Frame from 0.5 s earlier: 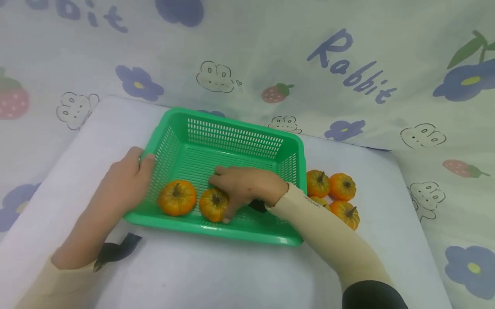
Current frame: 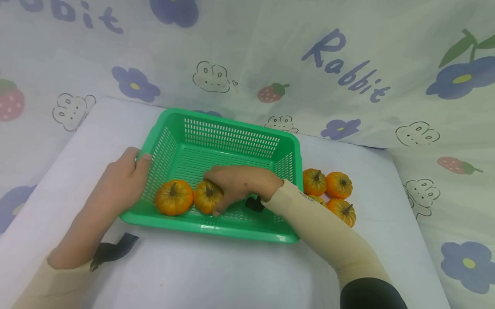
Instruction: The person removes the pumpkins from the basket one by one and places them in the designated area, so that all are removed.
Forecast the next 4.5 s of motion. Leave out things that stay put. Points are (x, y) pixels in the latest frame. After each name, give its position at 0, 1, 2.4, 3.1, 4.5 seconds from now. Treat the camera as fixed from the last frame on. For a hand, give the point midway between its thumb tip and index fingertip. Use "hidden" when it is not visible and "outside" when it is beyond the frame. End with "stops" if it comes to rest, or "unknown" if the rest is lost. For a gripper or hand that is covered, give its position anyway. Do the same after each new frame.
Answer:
small orange pumpkin: (209, 197) (209, 193) (209, 192) (211, 190) (261, 189)
right hand: (202, 200) (204, 199) (203, 198) (205, 197) (254, 191)

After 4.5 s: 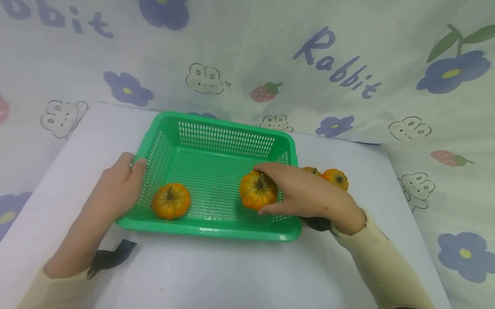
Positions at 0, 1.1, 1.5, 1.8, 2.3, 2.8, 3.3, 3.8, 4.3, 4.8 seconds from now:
small orange pumpkin: (258, 190) (367, 187) (370, 186) (367, 186) (368, 185) (363, 187) (361, 187) stops
right hand: (251, 192) (367, 188) (371, 186) (368, 184) (369, 185) (367, 187) (364, 186) (365, 185) (354, 158) (241, 148)

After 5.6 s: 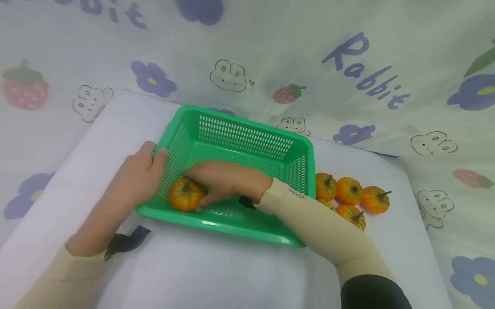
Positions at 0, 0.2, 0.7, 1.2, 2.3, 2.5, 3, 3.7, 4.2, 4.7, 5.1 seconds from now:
small orange pumpkin: (186, 194) (187, 194) (186, 193) (186, 193) (187, 191) (188, 190) (189, 189) (190, 187) (191, 177) (195, 162) (240, 157)
right hand: (183, 193) (182, 194) (181, 194) (182, 195) (184, 194) (184, 192) (185, 192) (186, 190) (186, 182) (192, 166) (238, 160)

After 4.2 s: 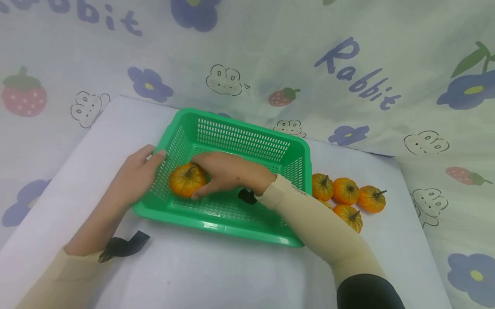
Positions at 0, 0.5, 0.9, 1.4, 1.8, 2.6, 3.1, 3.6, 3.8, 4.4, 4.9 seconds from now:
small orange pumpkin: (189, 180) (193, 165) (237, 160) (339, 188) (384, 209) (380, 222) (375, 222) stops
right hand: (184, 184) (190, 168) (235, 162) (337, 191) (385, 214) (381, 229) (376, 227) stops

